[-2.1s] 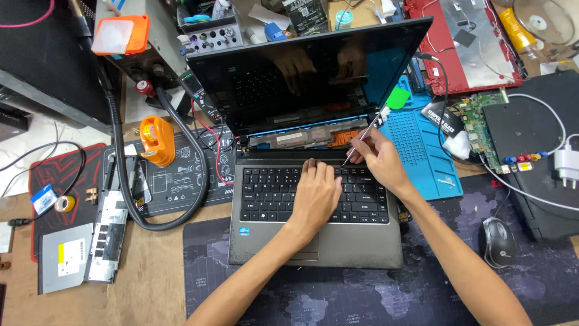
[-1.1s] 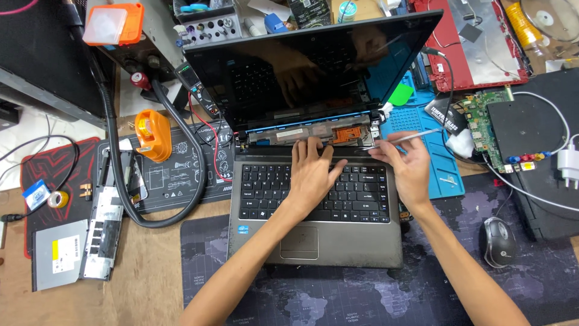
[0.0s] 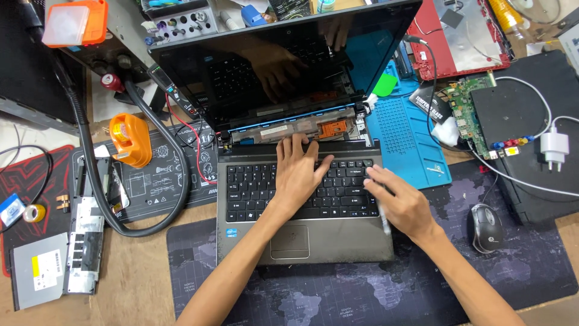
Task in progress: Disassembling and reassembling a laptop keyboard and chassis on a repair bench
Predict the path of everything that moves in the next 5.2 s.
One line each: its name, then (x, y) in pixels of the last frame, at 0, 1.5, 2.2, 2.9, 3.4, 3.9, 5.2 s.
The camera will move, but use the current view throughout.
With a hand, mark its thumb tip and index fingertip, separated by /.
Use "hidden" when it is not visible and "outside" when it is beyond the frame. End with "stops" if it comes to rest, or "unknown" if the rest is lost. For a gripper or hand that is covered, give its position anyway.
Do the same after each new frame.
metal pry tool: (381, 206) (417, 142) (355, 156) (409, 141) (411, 137) (403, 134) (236, 212)
left hand: (331, 158)/(311, 163) (334, 162)/(311, 163) (331, 163)/(310, 163) (334, 162)/(310, 160) (330, 159)/(311, 162) (207, 156)/(210, 156) (218, 168)/(219, 158)
right hand: (377, 183)/(362, 182) (393, 149)/(393, 151) (360, 162)/(359, 157) (393, 146)/(393, 147) (393, 144)/(394, 144) (380, 138)/(379, 139) (234, 195)/(228, 196)

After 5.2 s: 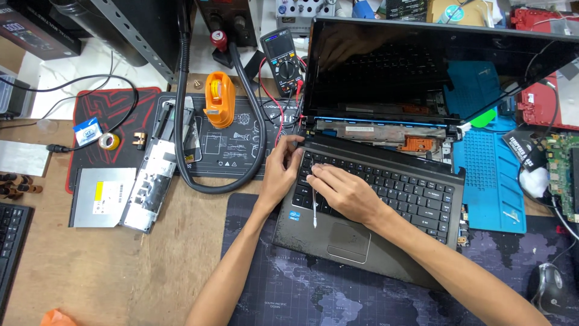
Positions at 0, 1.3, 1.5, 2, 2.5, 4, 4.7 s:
metal pry tool: (314, 197) (321, 150) (348, 126) (337, 155) (339, 164) (316, 158) (277, 134)
left hand: (299, 150)/(304, 141) (300, 150)/(302, 141) (299, 150)/(303, 142) (296, 150)/(302, 140) (296, 150)/(302, 141) (295, 150)/(299, 139) (287, 153)/(287, 143)
right hand: (317, 181)/(310, 180) (314, 151)/(314, 151) (329, 138)/(327, 136) (319, 159)/(317, 157) (321, 166)/(322, 164) (308, 158)/(308, 158) (284, 149)/(273, 132)

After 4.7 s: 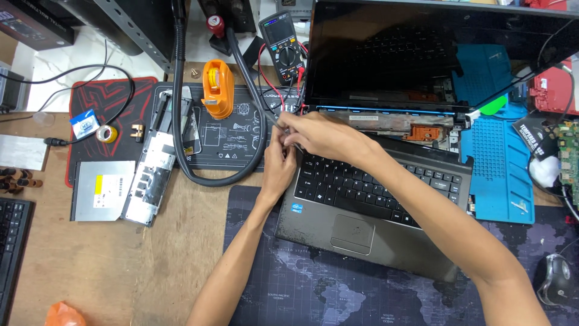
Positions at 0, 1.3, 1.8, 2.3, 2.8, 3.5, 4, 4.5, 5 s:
metal pry tool: (279, 125) (296, 120) (380, 158) (389, 161) (384, 164) (383, 161) (383, 158) (382, 157) (369, 159)
grey laptop palmrest case: (374, 206) (380, 210) (391, 218) (396, 216) (388, 214) (385, 211) (382, 210) stops
left hand: (290, 144)/(289, 134) (279, 143)/(283, 137) (306, 145)/(314, 139) (306, 145)/(316, 139) (308, 146)/(316, 142) (309, 144)/(316, 142) (310, 144)/(317, 142) (313, 144)/(319, 142) (315, 145)/(319, 141)
right hand: (286, 140)/(274, 122) (306, 130)/(303, 123) (391, 160)/(388, 163) (397, 166)/(395, 171) (395, 170)/(393, 172) (395, 164)/(388, 168) (395, 161)/(386, 161) (393, 161)/(383, 158) (381, 165)/(376, 164)

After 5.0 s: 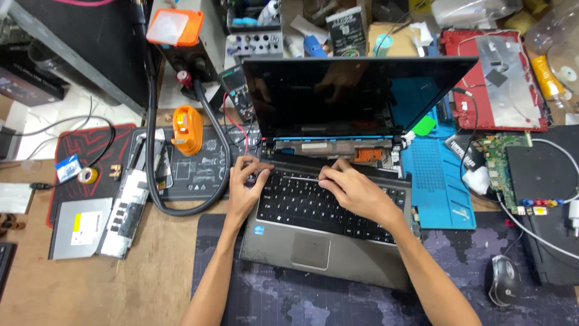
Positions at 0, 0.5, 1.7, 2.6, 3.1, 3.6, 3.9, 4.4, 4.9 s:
metal pry tool: (314, 179) (311, 183) (261, 154) (240, 182) (275, 190) (319, 188) (361, 169) (414, 178) (322, 162)
laptop keyboard: (328, 205) (332, 204) (271, 187) (194, 201) (202, 208) stops
left hand: (268, 170)/(272, 167) (262, 168)/(271, 167) (217, 203)/(218, 167) (209, 197)/(181, 166) (233, 202)/(207, 178) (255, 190)/(241, 173) (266, 188)/(258, 174) (263, 183)/(257, 167) (296, 189)/(300, 175)
right hand: (323, 183)/(321, 183) (320, 185)/(321, 191) (266, 163)/(263, 174) (233, 181)/(230, 178) (273, 191)/(267, 183) (314, 181)/(308, 173) (365, 179)/(359, 177) (400, 185)/(417, 176) (349, 178)/(344, 168)

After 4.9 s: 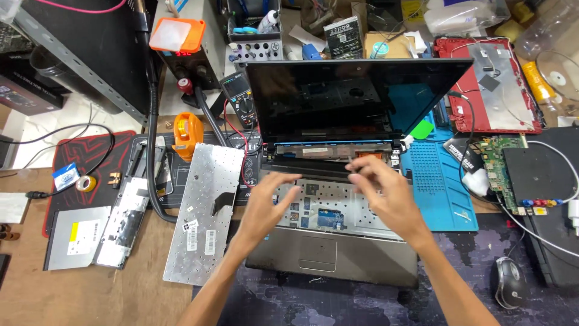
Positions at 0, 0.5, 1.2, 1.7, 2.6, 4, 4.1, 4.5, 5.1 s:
metal pry tool: (326, 163) (268, 176) (249, 141) (260, 115) (262, 58) hidden hidden hidden hidden
laptop with black screen: (348, 101) (348, 101) (359, 157) (340, 157) (340, 157) (340, 157) (340, 157) (362, 158) (365, 158)
left hand: (299, 191)/(303, 177) (273, 178)/(276, 172) (241, 146)/(247, 137) (257, 121)/(264, 117) (246, 114)/(250, 105) (237, 125)/(252, 116) (239, 128)/(256, 119) (221, 160)/(232, 135) (335, 196)/(320, 176)
right hand: (353, 179)/(347, 169) (307, 113)/(335, 62) (328, 171)/(344, 170) (265, 117)/(272, 113) (267, 61)/(272, 61) (276, 118)/(278, 110) (290, 134)/(291, 129) (353, 180)/(351, 146) (364, 172)/(362, 160)

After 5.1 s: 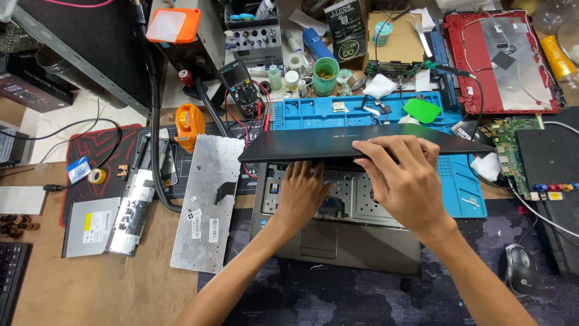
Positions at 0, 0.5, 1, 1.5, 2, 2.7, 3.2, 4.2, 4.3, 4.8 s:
grey laptop palmrest case: (337, 211) (335, 212) (335, 213) (334, 215) (334, 214) (341, 207) (344, 189) stops
laptop with black screen: (362, 144) (362, 130) (351, 94) stops
left hand: (335, 184)/(320, 164) (334, 179)/(320, 157) (333, 179)/(321, 157) (329, 183)/(320, 161) (267, 190)/(270, 157) (266, 185)/(266, 162) (267, 170)/(268, 147) (310, 168)/(297, 143) (312, 173)/(300, 142) (310, 172)/(302, 141)
right hand: (357, 158)/(355, 146) (359, 128)/(357, 122) (352, 64)/(356, 63) (355, 65)/(353, 40) (385, 177)/(395, 156) (411, 173)/(421, 159) (407, 145)/(413, 132) (398, 150)/(408, 136) (398, 150)/(407, 135) (393, 154)/(409, 134)

